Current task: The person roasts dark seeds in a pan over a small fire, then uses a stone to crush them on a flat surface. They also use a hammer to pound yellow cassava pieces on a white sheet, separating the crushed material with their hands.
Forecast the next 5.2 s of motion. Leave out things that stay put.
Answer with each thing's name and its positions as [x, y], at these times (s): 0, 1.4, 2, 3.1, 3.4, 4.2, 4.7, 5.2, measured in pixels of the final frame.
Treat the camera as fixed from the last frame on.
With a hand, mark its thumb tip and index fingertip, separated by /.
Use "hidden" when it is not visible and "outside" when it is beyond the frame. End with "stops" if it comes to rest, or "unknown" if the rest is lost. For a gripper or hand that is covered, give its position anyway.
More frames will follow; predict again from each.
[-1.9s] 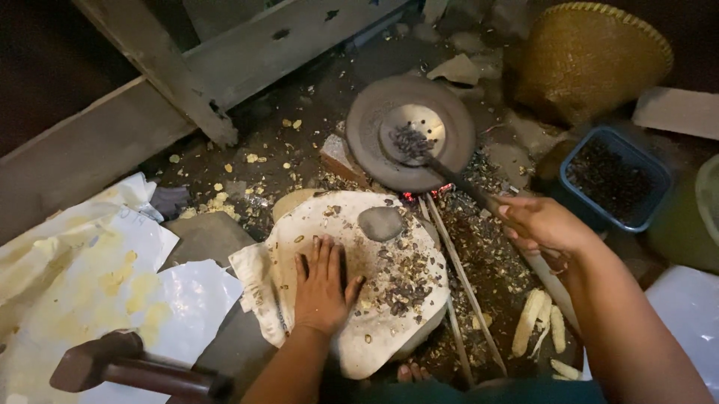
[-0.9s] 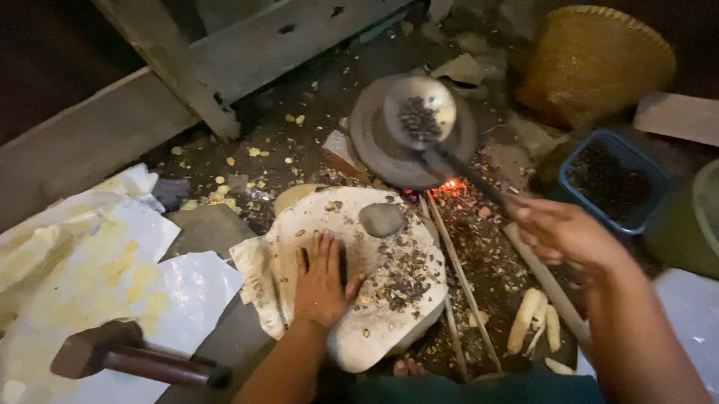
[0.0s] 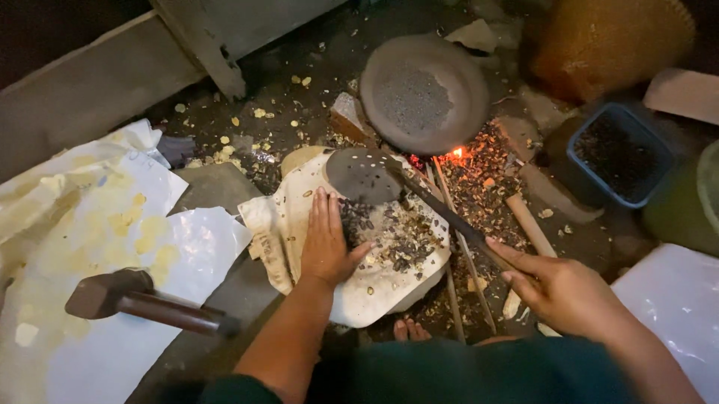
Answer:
slotted metal ladle with wooden handle: [413, 186] [614, 205] [620, 187] [444, 132] [467, 106] [434, 125] stops
long thin firewood stick: [465, 252] [465, 252] [465, 252] [465, 252] [465, 252] [465, 252] [467, 254] [459, 216]
scoopful of dark seeds: hidden [591, 149] [614, 130] [404, 98] [402, 107] stops
right hand: [508, 280]/[488, 242] [655, 235]/[655, 246] [668, 235]/[661, 259] [495, 168]/[485, 160] [512, 176]/[514, 154] [480, 167]/[473, 170] [465, 174]/[460, 171] [460, 239]/[461, 227]

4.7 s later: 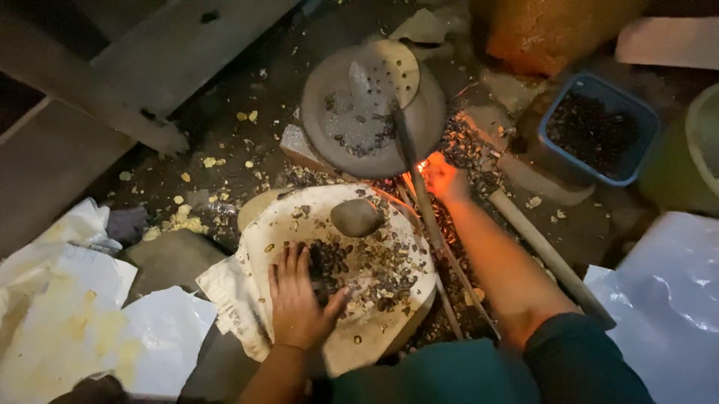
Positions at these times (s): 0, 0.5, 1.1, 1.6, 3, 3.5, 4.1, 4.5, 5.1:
round grey stone: [356, 217] [356, 217] [356, 217] [356, 217] [368, 244] [349, 248] [367, 235] [362, 253] [367, 250]
long thin firewood stick: [455, 267] [436, 234] [432, 231] [393, 240] stops
scoopful of dark seeds: [329, 264] [329, 264] [329, 264] [348, 264] hidden hidden hidden hidden hidden
left hand: [348, 286]/[306, 248] [345, 285]/[303, 249] [344, 288]/[305, 251] [354, 270]/[341, 241] [329, 254]/[328, 246] [340, 260]/[334, 243] [334, 254]/[330, 247] [331, 256]/[325, 249] [331, 255]/[332, 246]
right hand: [439, 178]/[434, 175] [445, 251]/[445, 237] [438, 218]/[437, 211] [359, 296]/[351, 262] [352, 261]/[359, 232] [347, 265]/[342, 236] [353, 243]/[364, 220] [338, 270]/[354, 241] [349, 270]/[357, 241]

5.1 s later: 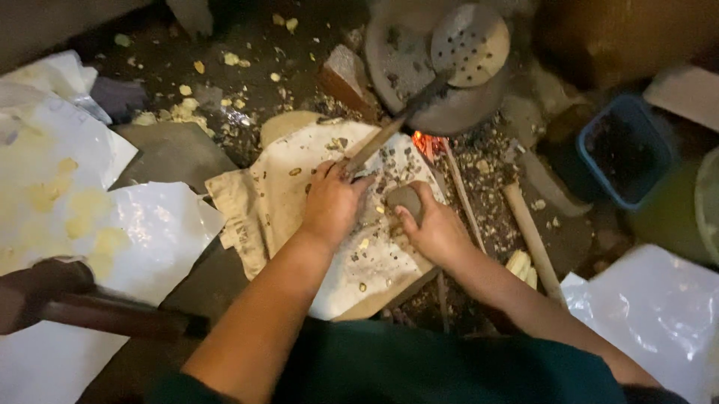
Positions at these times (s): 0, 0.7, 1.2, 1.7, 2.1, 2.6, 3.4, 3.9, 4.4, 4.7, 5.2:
slotted metal ladle with wooden handle: [425, 94] [425, 94] [422, 96] [409, 78] stops
round grey stone: [403, 202] [391, 183] [384, 185] [394, 192] [392, 178] [386, 176] [371, 167] [356, 170] stops
left hand: [359, 198]/[362, 188] [345, 200]/[340, 184] [345, 171]/[346, 166] [329, 173]/[340, 158] [363, 195]/[361, 189] [341, 187]/[343, 178] [332, 191]/[329, 176] [334, 191]/[323, 175] [326, 188]/[322, 177] [339, 193]/[330, 179] [324, 191]/[324, 178]
right hand: [388, 216]/[399, 189] [383, 198]/[389, 168] [381, 206]/[382, 175] [399, 211]/[393, 181] [389, 195]/[392, 164] [377, 198]/[383, 169] [362, 187]/[365, 155] [355, 190]/[350, 156] [355, 180]/[353, 150] [356, 187]/[355, 155] [353, 188]/[353, 158]

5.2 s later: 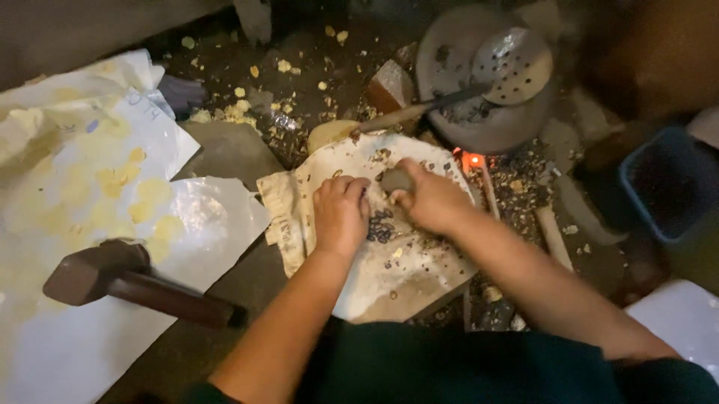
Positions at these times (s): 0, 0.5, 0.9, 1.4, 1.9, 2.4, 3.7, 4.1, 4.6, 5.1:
round grey stone: [397, 181] [431, 188] [413, 177] [421, 186] [439, 183] [432, 184] hidden [459, 248] stops
left hand: [365, 203]/[366, 190] [399, 190]/[403, 185] [366, 196]/[360, 183] [367, 204]/[363, 200] [401, 182]/[408, 159] [362, 190]/[369, 178] [389, 195]/[379, 187] [388, 202]/[376, 211] [384, 196]/[381, 197] [378, 193]/[380, 192]
right hand: [396, 202]/[398, 174] [429, 208]/[439, 181] [408, 199]/[412, 166] [413, 200]/[425, 177] [436, 195]/[445, 170] [421, 197]/[430, 170] [408, 212]/[408, 211] [423, 208]/[428, 204] [420, 235]/[418, 235] [413, 201]/[410, 191]

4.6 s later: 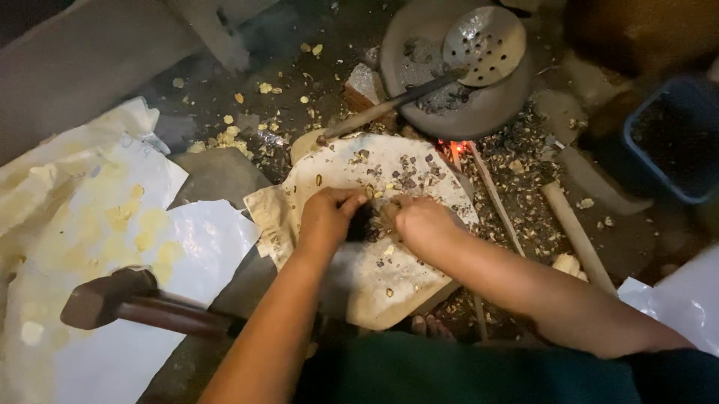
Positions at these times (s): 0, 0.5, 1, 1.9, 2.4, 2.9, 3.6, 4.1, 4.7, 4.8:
handful of yellow kernels: hidden hidden hidden [353, 210] [360, 219] [365, 213] [331, 219] [336, 230] [299, 211] [203, 210]
left hand: [363, 195]/[362, 196] [362, 193]/[365, 191] [361, 200]/[366, 195] [345, 190]/[360, 189] [347, 197]/[363, 195] [354, 195]/[364, 196] [320, 189]/[327, 193] [334, 201]/[343, 201] [293, 183]/[305, 196] [200, 180]/[223, 201]
right hand: [406, 229]/[405, 228] [395, 196]/[391, 187] [393, 209]/[388, 201] [410, 213]/[407, 209] [404, 209]/[398, 193] [406, 209]/[400, 197] [404, 195]/[403, 187] [381, 201]/[380, 192] [401, 226]/[381, 217] [400, 251]/[361, 236]

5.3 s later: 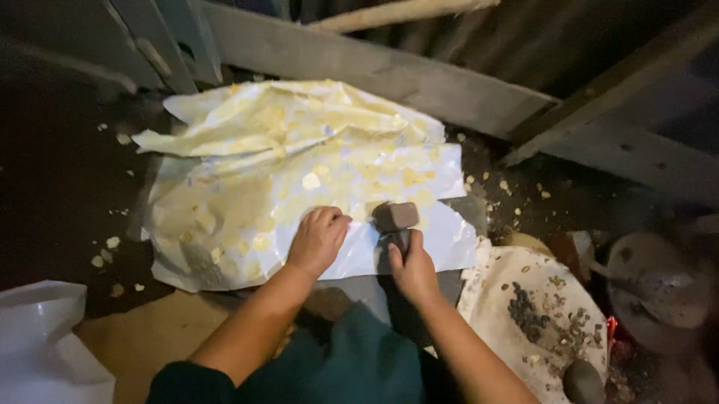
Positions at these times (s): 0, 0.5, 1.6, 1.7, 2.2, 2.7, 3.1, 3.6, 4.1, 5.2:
heavy square-headed hammer: [397, 222] [401, 227] [423, 218] [366, 230] [376, 204] [347, 231] [362, 185] [327, 224] [342, 182] [425, 280]
left hand: [347, 229]/[352, 221] [356, 230]/[355, 226] [346, 236]/[343, 228] [331, 231]/[332, 222] [331, 235]/[327, 228] [302, 232]/[302, 221] [317, 227]/[313, 209] [282, 233]/[283, 224] [295, 234]/[291, 203] [348, 257]/[348, 249]
right hand: [392, 247]/[406, 242] [397, 247]/[417, 242] [397, 248]/[403, 245] [378, 257]/[391, 252] [369, 238]/[388, 239] [352, 259]/[373, 249] [361, 223]/[377, 223] [333, 250]/[351, 238] [336, 213]/[348, 215] [412, 300]/[433, 309]

